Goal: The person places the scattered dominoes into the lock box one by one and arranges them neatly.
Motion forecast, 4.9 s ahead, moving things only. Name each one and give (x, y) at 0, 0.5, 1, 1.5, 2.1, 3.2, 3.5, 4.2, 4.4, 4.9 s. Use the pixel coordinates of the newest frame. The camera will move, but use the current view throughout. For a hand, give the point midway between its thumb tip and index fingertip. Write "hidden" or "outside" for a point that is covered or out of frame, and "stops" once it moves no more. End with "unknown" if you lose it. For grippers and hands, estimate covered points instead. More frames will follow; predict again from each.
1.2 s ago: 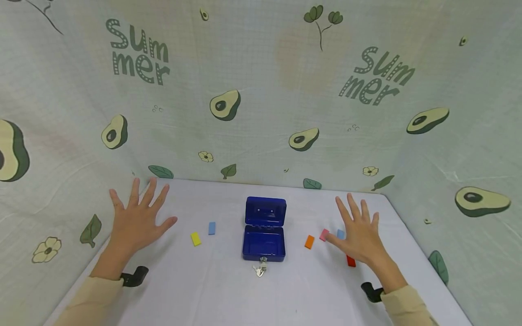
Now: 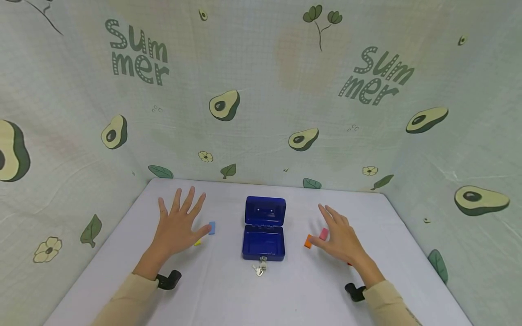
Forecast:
orange domino: (308, 242) (308, 242) (308, 242) (308, 242) (309, 242) (281, 235) (267, 237) (253, 240) (252, 241) (249, 243)
left hand: (206, 213) (223, 220) (236, 227) (243, 235) (246, 240) stops
right hand: (317, 224) (315, 228) (311, 234) (309, 240) (311, 246) (281, 238) (267, 240) (253, 244) stops

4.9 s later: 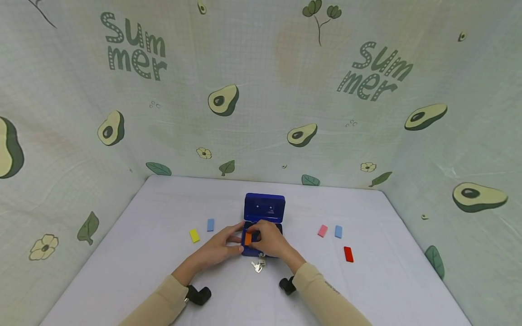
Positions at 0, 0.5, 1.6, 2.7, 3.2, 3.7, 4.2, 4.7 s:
pink domino: (322, 231) (322, 231) hidden (322, 229) (318, 227) (297, 225) (278, 228) (265, 232)
right hand: (248, 242) (247, 242) (311, 227) (325, 232) (319, 229) (299, 227) (279, 231) (265, 236)

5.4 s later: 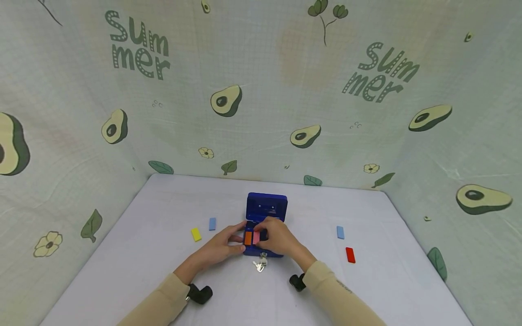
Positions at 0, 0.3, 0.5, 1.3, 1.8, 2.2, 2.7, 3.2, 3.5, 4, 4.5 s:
light blue domino: (340, 232) (340, 232) (340, 232) (340, 232) (340, 232) (340, 232) (340, 232) (340, 232) (339, 234) (339, 235) (327, 230)
right hand: (255, 241) (254, 242) (254, 242) (256, 240) (271, 233) (298, 229) (330, 229) (339, 235) (341, 237) (342, 238) (329, 232)

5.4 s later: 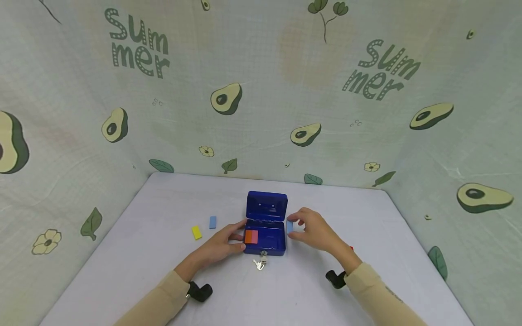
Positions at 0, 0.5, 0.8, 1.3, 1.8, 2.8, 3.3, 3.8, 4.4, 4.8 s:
light blue domino: (290, 227) (272, 231) (267, 234) (262, 235) stops
right hand: (290, 231) (273, 235) (267, 238) (262, 240) (260, 240) (259, 240) (274, 236) (322, 239) (352, 254) (354, 256)

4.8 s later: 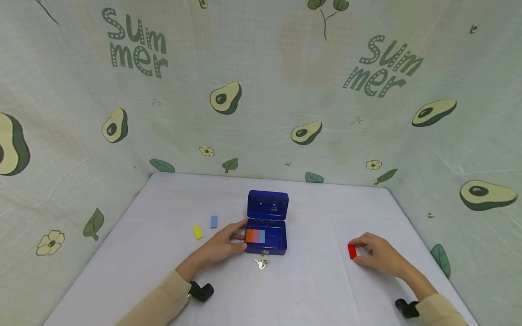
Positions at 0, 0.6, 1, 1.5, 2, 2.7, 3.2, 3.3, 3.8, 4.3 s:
red domino: (352, 252) (342, 246) (323, 238) (297, 230) (279, 229) (271, 232) (270, 235) stops
right hand: (356, 256) (344, 252) (326, 242) (299, 234) (280, 233) (271, 236) (270, 240) stops

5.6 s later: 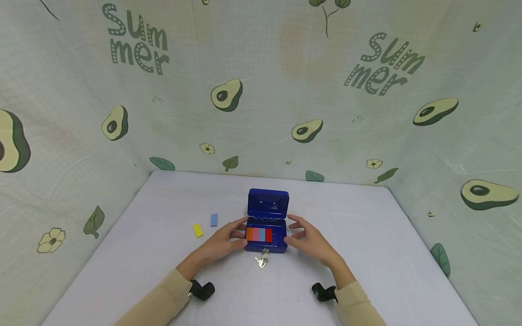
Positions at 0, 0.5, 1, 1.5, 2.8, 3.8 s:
light blue domino: (214, 220) (214, 220) (214, 220) (214, 220) (214, 219) (238, 217)
left hand: (249, 232) (249, 232) (249, 232) (244, 227) (214, 221) (240, 221)

